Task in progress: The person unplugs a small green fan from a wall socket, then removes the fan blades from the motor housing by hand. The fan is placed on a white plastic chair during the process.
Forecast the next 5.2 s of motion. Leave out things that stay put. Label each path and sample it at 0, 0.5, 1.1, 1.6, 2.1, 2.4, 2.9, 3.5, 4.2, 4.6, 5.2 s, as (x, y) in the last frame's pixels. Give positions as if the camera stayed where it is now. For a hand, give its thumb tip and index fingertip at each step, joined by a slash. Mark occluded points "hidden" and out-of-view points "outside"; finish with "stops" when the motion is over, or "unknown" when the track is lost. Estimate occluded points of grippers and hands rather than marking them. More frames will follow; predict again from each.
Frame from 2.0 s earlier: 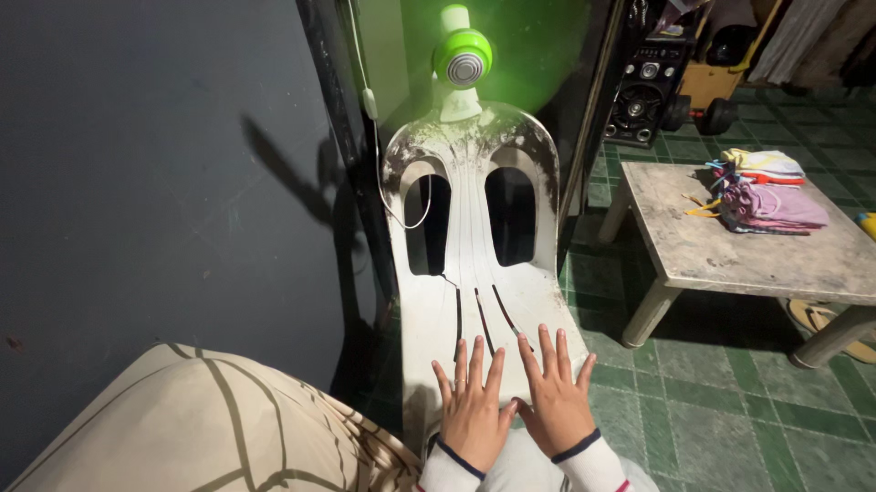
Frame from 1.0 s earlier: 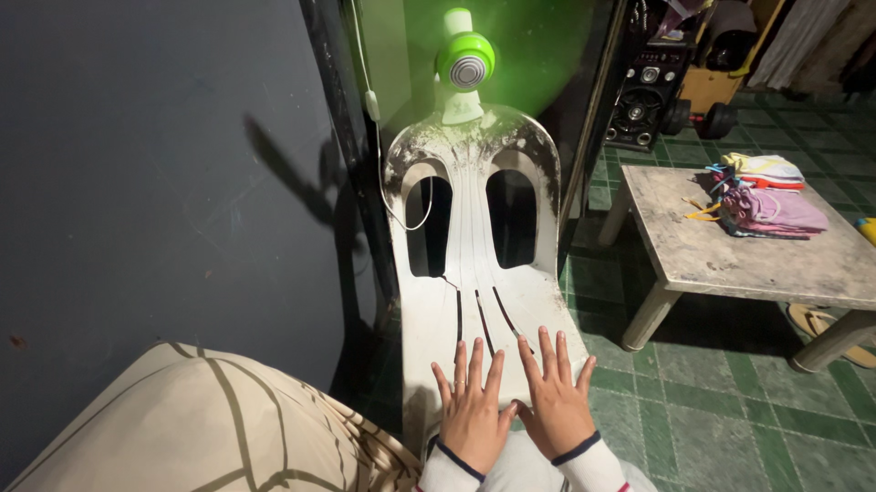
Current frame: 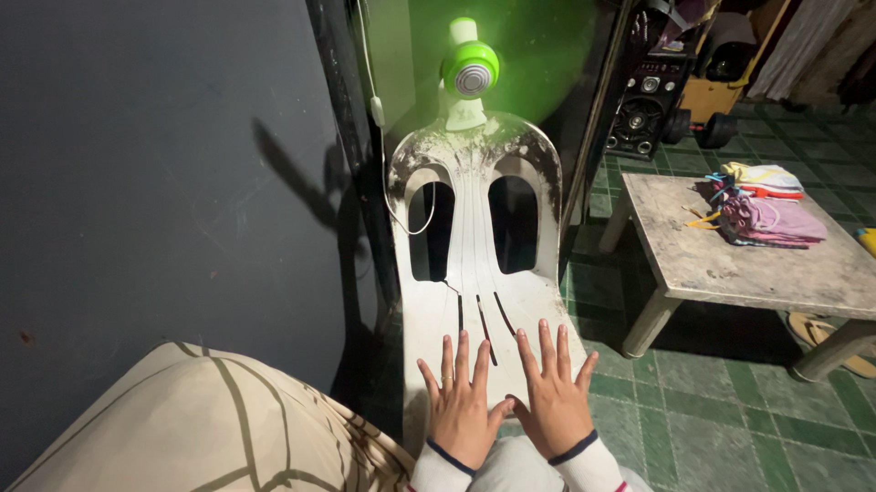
left hand: (515, 404)/(482, 339) (514, 403)/(480, 343) (512, 406)/(479, 345) (507, 406)/(477, 339) (524, 375)/(480, 310) (525, 330)/(487, 277) (534, 268)/(502, 234) (572, 271)/(539, 231) (613, 215)/(564, 188) (637, 183)/(591, 156) (649, 146)/(589, 133)
right hand: (508, 403)/(520, 326) (508, 402)/(517, 325) (505, 405)/(514, 327) (505, 400)/(512, 324) (511, 375)/(538, 297) (527, 323)/(545, 269) (564, 261)/(568, 227) (581, 268)/(581, 236) (624, 225)/(617, 193) (634, 183)/(627, 158) (651, 131)/(635, 117)

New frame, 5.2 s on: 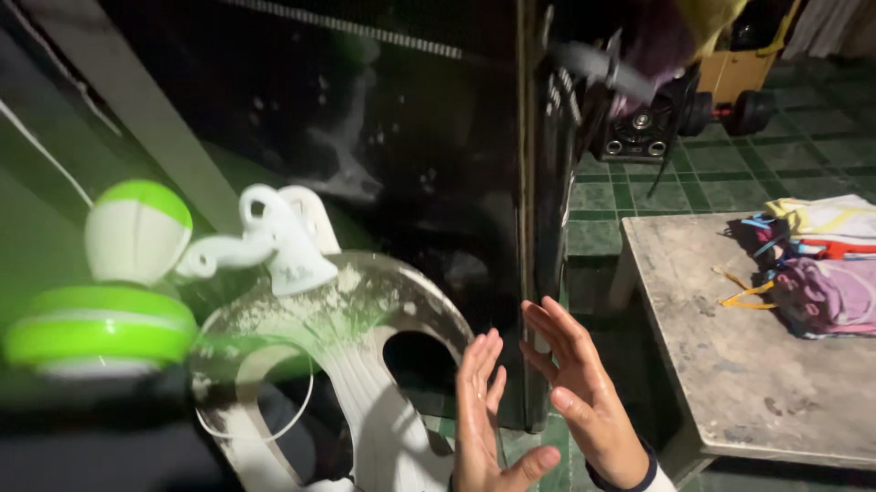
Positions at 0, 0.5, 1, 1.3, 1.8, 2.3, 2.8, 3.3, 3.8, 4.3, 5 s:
white power cord with plug: (48, 153) (48, 153) (48, 153) (48, 153) (48, 153) (48, 153) (48, 153) (48, 153) (18, 127) (75, 105) (51, 34)
left hand: (551, 445)/(474, 334) (514, 356)/(520, 317) unknown
right hand: (557, 390)/(548, 302) (629, 341)/(591, 236) unknown

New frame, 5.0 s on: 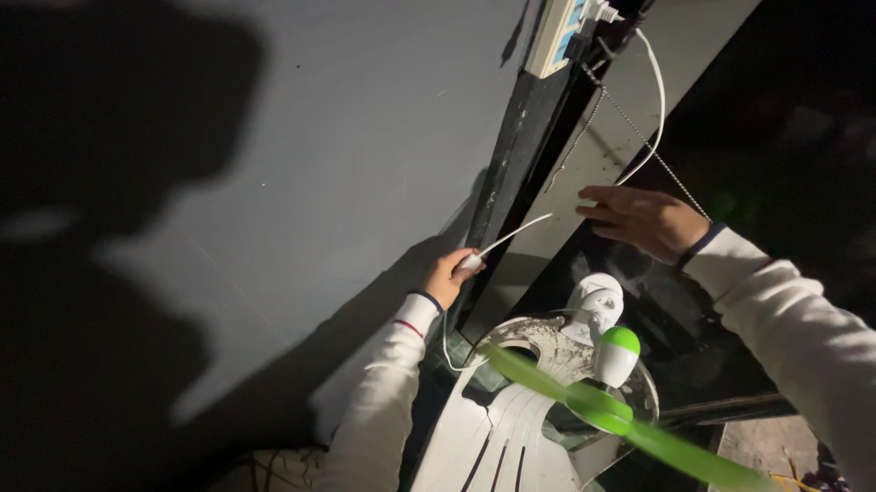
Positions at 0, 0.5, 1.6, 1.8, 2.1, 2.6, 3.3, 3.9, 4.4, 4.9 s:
white power cord with plug: (654, 142) (659, 149) (586, 123) (595, 116) (599, 83) outside outside outside (580, 20) (469, 121)
left hand: (471, 269)/(479, 252) (478, 265)/(485, 251) (512, 261)/(517, 255) (535, 230)/(536, 222) (562, 168)/(569, 163) (588, 81)/(594, 71) (593, 76)/(593, 68) (596, 79)/(602, 69) (596, 110)/(599, 107) (490, 182)/(493, 173)
right hand: (625, 204)/(588, 190) (643, 207)/(608, 193) (607, 219)/(580, 204) (614, 174)/(610, 159) (617, 109)/(602, 106) (607, 17)/(602, 13) outside (596, 1)/outside (600, 36)/(591, 33) (498, 133)/(491, 129)

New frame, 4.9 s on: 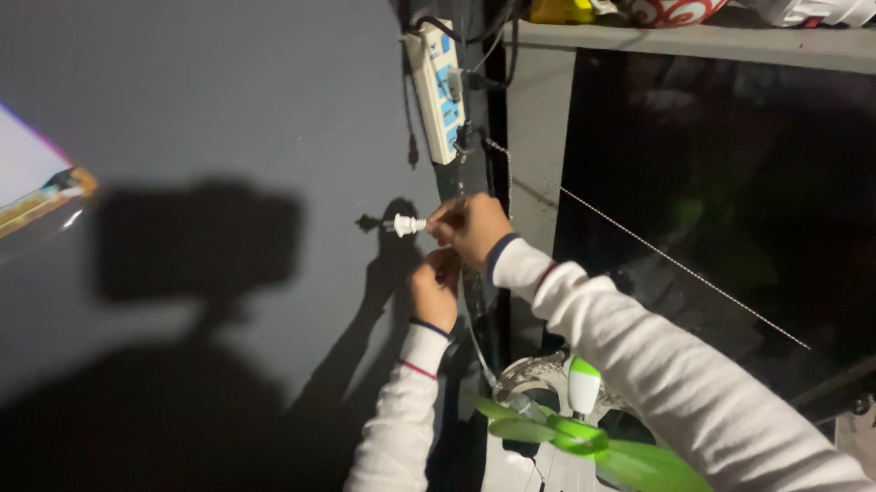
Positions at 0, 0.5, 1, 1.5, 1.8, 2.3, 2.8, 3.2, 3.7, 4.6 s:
white power cord with plug: (408, 225) (369, 339) (379, 431) outside outside outside outside outside outside outside
left hand: (454, 262)/(454, 253) (422, 360)/(421, 358) (434, 445)/(432, 432) outside outside outside outside outside outside outside
right hand: (436, 227)/(431, 224) (390, 344)/(389, 335) (405, 456)/(402, 445) outside outside outside outside outside outside outside

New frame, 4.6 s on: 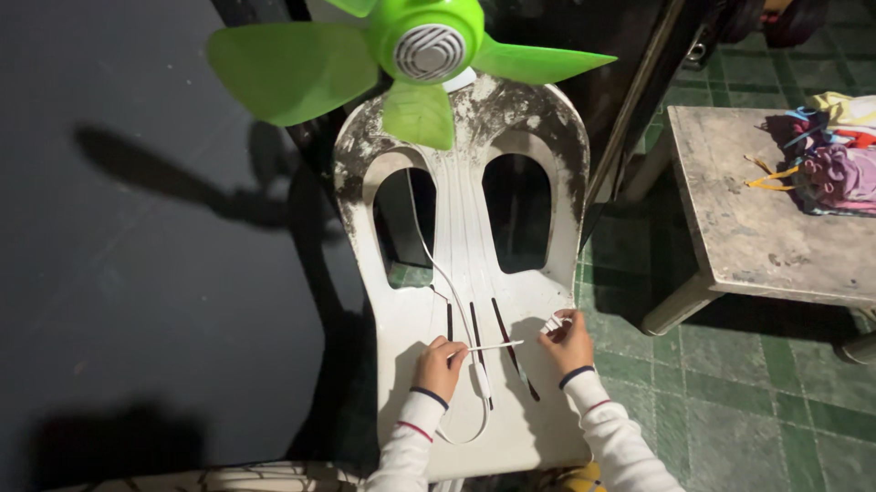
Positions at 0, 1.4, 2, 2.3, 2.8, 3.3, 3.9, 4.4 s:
small green and white clip fan: (428, 41) (428, 41) (428, 41) (428, 41) (428, 41) outside stops
white power cord with plug: (552, 325) (533, 333) (412, 258) stops
green plastic fan blade: (545, 63) (545, 63) (545, 63) (545, 63) (545, 63) (499, 40) (490, 39) (487, 39)
left hand: (466, 350)/(465, 350) (457, 365)/(453, 352) (470, 302)/(465, 282) (477, 245)/(469, 216) (454, 42)/outside (450, 28)/outside (444, 24)/outside (455, 14)/outside
right hand: (540, 334)/(559, 316) (528, 341)/(553, 306) (530, 267)/(539, 236) (507, 198)/(515, 164) (492, 73)/outside (480, 55)/outside (473, 43)/(477, 39) (472, 52)/(476, 37)

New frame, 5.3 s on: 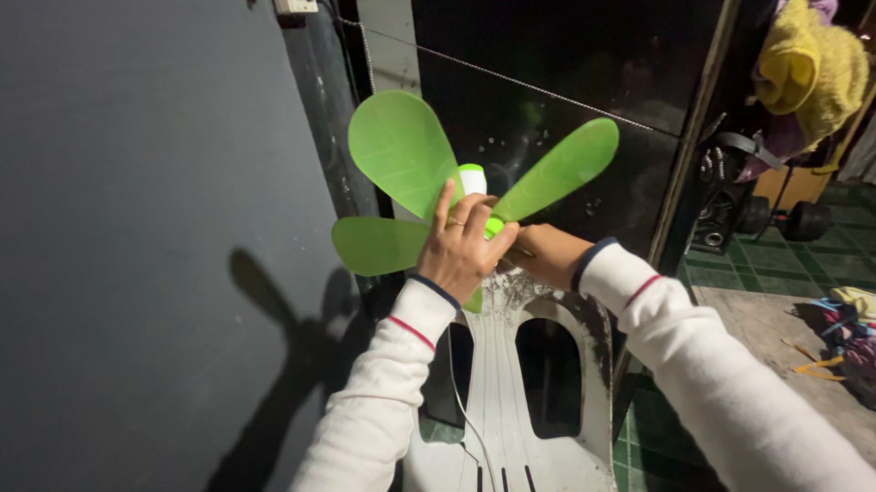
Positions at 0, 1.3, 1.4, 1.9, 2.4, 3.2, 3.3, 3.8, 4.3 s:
small green and white clip fan: (475, 227) (471, 229) (472, 228) (473, 227) (472, 225) (478, 221) (430, 204) (459, 219) (468, 222)
green plastic fan blade: (521, 251) (521, 254) (522, 255) (520, 252) (522, 250) (526, 246) (602, 282) (589, 352) (560, 352)
left hand: (496, 229)/(504, 227) (494, 238)/(515, 225) (497, 239)/(515, 225) (495, 239)/(517, 224) (489, 237)/(513, 226) (494, 227)/(524, 219) (476, 224)/(473, 187) (493, 232)/(496, 209) (496, 242)/(505, 200)
right hand: (498, 257)/(489, 256) (516, 269)/(511, 257) (516, 269)/(516, 257) (519, 268)/(521, 258) (518, 266)/(514, 258) (522, 258)/(522, 262) (583, 239)/(564, 252) (559, 322)/(549, 323) (527, 321)/(533, 306)

